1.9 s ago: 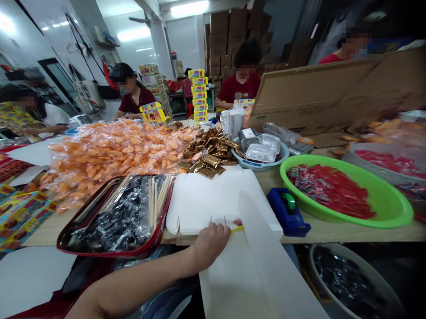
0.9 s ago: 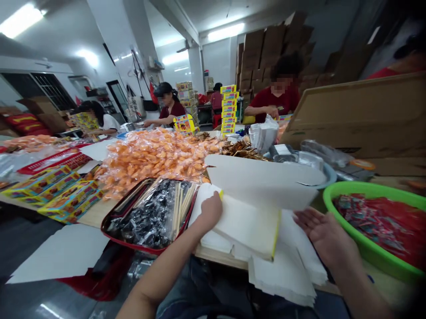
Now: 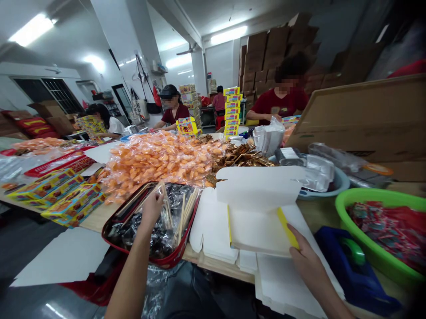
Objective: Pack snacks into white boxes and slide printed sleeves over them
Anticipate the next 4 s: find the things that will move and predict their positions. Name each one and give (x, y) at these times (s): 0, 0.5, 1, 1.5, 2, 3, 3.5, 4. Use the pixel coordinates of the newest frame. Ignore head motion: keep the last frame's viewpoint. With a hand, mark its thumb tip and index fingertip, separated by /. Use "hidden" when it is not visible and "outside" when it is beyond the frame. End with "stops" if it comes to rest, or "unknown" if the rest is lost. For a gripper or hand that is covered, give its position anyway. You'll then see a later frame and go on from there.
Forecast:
white and yellow printed carton: (258, 225) (257, 225) (254, 221) (255, 222) (255, 224) (254, 221) (253, 222) (250, 222)
clear packet of wooden skewers: (164, 202) (159, 196) (273, 237) (272, 239) (272, 236) (271, 237) (265, 228) (258, 222)
left hand: (163, 195)/(162, 200) (158, 180)/(155, 187) (257, 235)/(268, 231) (251, 243)/(272, 238) (260, 236)/(267, 234) (259, 231)/(263, 230) (215, 218)/(202, 203) (228, 234)/(215, 211)
right hand: (291, 245)/(288, 225) (289, 246)/(287, 226) (287, 247)/(284, 226) (310, 187)/(307, 186) (303, 182)/(305, 185) (322, 173)/(320, 176) (349, 170)/(350, 169) (274, 236)/(268, 229)

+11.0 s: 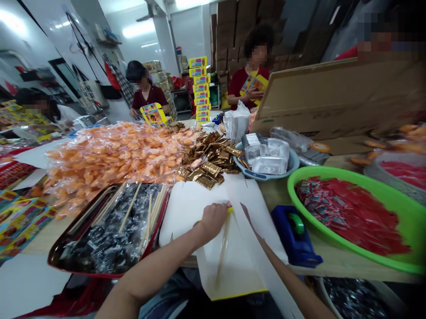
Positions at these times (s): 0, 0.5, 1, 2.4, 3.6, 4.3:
white and yellow printed carton: (238, 248) (222, 222) (220, 218) (213, 209) (211, 208) (216, 207)
clear packet of wooden skewers: (223, 250) (223, 250) (209, 216) (209, 212) (212, 215) (212, 215)
small foil tray: hidden hidden hidden (271, 167) (264, 162) (251, 186)
left hand: (224, 208)/(222, 211) (193, 203)/(194, 202) (193, 202)/(193, 202) (184, 214)/(187, 210) (187, 211)/(185, 205) (194, 214)/(192, 208)

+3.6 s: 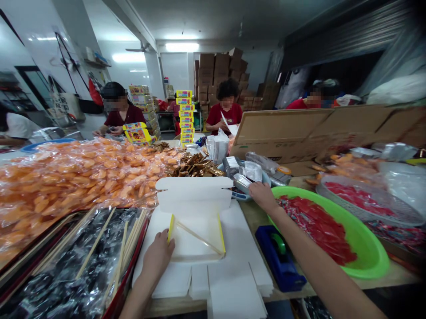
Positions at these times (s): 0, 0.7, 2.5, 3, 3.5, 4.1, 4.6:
white and yellow printed carton: (196, 232) (201, 231) (200, 233) (200, 233) (201, 236) (208, 240) hidden
small foil tray: (244, 183) (234, 206) (209, 235) (209, 235) (212, 239) (225, 245) (225, 245)
small black wrapped disc: hidden hidden (218, 233) (215, 259) stops
red sauce packet: hidden hidden hidden (327, 243) (272, 235) (220, 246) (220, 246)
left hand: (169, 239)/(168, 231) (177, 241)/(175, 235) (205, 225)/(204, 223) (196, 230)/(196, 220) (204, 237)/(204, 225) (162, 223)/(164, 213) (174, 191)/(172, 188)
right hand: (251, 188)/(251, 190) (245, 214)/(243, 208) unknown

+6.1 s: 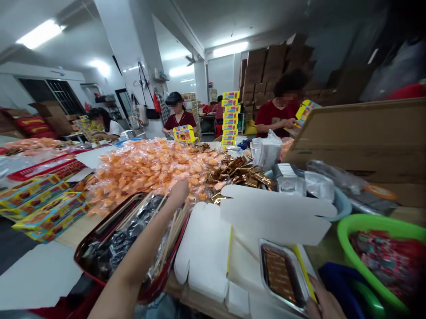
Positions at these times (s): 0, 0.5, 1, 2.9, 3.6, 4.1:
white and yellow printed carton: (266, 264) hidden hidden (262, 263) (256, 261) (259, 262)
clear packet of orange snacks: (188, 189) (187, 187) (194, 196) (239, 264) stops
clear packet of orange snacks: hidden hidden hidden (191, 185) (243, 249) (240, 247)
left hand: (189, 190)/(188, 190) (188, 180)/(186, 180) (187, 192)/(185, 196) (188, 185)/(189, 184) (248, 255)/(243, 245) (223, 211)/(214, 197)

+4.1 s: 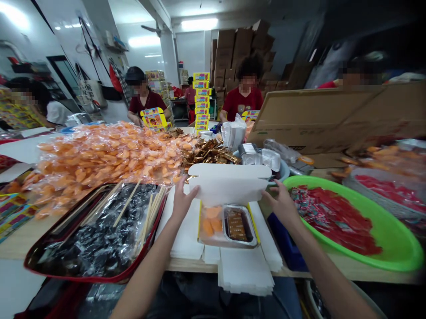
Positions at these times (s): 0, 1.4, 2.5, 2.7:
white and yellow printed carton: (226, 220) (230, 250) (222, 215) (223, 215)
left hand: (197, 187)/(188, 176) (203, 266)/(208, 237) (202, 203)/(200, 206) (202, 203)/(200, 205)

